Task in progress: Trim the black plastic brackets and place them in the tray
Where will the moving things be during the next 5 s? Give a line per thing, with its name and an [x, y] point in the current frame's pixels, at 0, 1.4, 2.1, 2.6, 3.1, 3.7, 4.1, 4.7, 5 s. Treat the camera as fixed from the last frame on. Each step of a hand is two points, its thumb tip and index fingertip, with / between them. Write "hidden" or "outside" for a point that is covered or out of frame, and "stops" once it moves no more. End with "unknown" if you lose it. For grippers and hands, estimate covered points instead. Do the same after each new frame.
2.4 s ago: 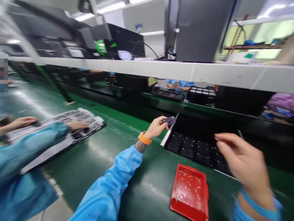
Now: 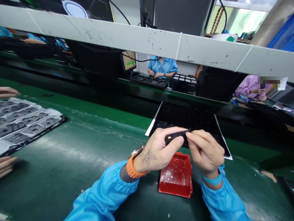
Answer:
black plastic bracket: [176, 137] [170, 124] [178, 134] [177, 135] [181, 136] [172, 125] [178, 131] [182, 138] [182, 138]
left hand: [183, 138]/[189, 131] [176, 125]/[177, 123] [179, 136]/[186, 131] [177, 139]/[184, 133] [184, 135]/[186, 136] [178, 126]/[176, 122] [184, 132]/[183, 128] [185, 138]/[186, 138] [185, 138]/[185, 138]
right hand: [189, 137]/[184, 136] [186, 151]/[193, 157] [183, 141]/[175, 134] [182, 145]/[173, 138] [194, 144]/[195, 143] [187, 159]/[186, 164] [192, 136]/[191, 126] [190, 132]/[191, 138] [189, 132]/[190, 137]

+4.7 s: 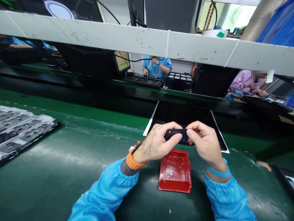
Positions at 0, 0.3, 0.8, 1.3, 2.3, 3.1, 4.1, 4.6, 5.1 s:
black plastic bracket: [177, 135] [177, 135] [178, 135] [178, 135] [173, 128] [173, 127] [181, 132] [180, 133] [178, 134]
left hand: [181, 135]/[182, 135] [181, 135]/[181, 135] [179, 133]/[180, 134] [180, 134]/[180, 136] [180, 128]/[177, 128] [180, 128]/[177, 129] [175, 125]/[174, 130] [176, 125]/[173, 130] [173, 126]/[170, 131]
right hand: [185, 129]/[186, 134] [185, 129]/[185, 134] [187, 129]/[185, 126] [187, 129]/[184, 130] [186, 130]/[186, 123] [185, 131]/[180, 123] [186, 131]/[184, 124] [185, 131]/[183, 125] [183, 132]/[180, 128]

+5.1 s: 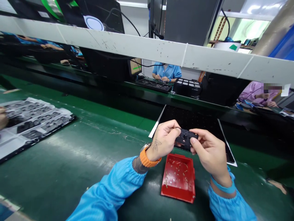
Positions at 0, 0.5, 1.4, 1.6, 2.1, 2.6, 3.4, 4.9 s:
black plastic bracket: [186, 139] [194, 134] [190, 135] [190, 135] [196, 143] [190, 143] [192, 136] [189, 139]
left hand: [182, 130]/[178, 135] [195, 142]/[194, 124] [194, 143]/[195, 126] [194, 143]/[195, 125] [197, 142]/[201, 134] [198, 139]/[191, 137] [191, 129]/[186, 129] [190, 138]/[191, 135]
right hand: [191, 138]/[189, 133] [198, 133]/[195, 130] [187, 145]/[185, 130] [188, 143]/[186, 130] [197, 138]/[197, 133] [192, 138]/[192, 138] [196, 133]/[197, 138] [195, 134]/[191, 136]

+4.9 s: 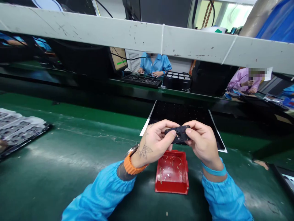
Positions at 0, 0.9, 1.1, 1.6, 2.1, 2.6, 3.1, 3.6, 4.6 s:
left hand: [178, 133]/[180, 130] [178, 135]/[183, 134] [178, 135]/[183, 134] [178, 137]/[181, 135] [175, 133]/[176, 131] [181, 140]/[181, 120] [178, 137]/[182, 120] [183, 139]/[184, 125] [180, 134]/[184, 126]
right hand: [184, 128]/[180, 131] [185, 129]/[184, 136] [185, 129]/[186, 136] [184, 132]/[187, 138] [183, 135]/[183, 135] [185, 128]/[187, 130] [181, 134]/[181, 139] [184, 140]/[187, 147] [182, 138]/[185, 146]

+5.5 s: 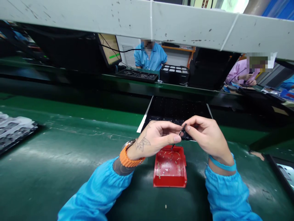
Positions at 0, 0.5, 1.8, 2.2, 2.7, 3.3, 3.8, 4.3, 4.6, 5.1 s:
black plastic bracket: [180, 134] [179, 134] [174, 126] [169, 118] [178, 122] [179, 122] [181, 122] [179, 124] [179, 123] [176, 119]
left hand: [186, 142]/[184, 132] [186, 141]/[180, 131] [170, 121]/[177, 112] [168, 122]/[169, 102] [174, 119]/[173, 117] [172, 121]/[177, 120] [174, 124]/[177, 117] [173, 122]/[171, 116] [172, 120]/[169, 115] [168, 115]/[164, 112]
right hand: [184, 127]/[181, 129] [183, 129]/[184, 130] [181, 125]/[179, 122] [176, 128]/[179, 131] [186, 120]/[186, 121] [190, 123]/[188, 123] [191, 122]/[189, 120] [188, 122]/[186, 116] [187, 120]/[188, 116] [185, 117]/[187, 115]

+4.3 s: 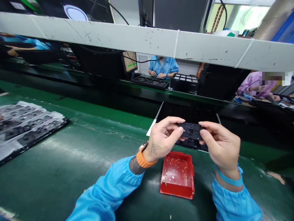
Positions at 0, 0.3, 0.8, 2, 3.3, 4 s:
black plastic bracket: [191, 131] [191, 130] [188, 126] [188, 122] [185, 130] [184, 132]
left hand: [186, 128]/[184, 123] [185, 127]/[182, 121] [182, 122]/[177, 119] [182, 123]/[178, 111] [181, 124]/[179, 127] [177, 128]/[178, 131]
right hand: [200, 130]/[198, 124] [199, 128]/[200, 124] [197, 125]/[199, 123] [198, 125]/[199, 119] [193, 130]/[190, 129] [189, 127]/[188, 128]

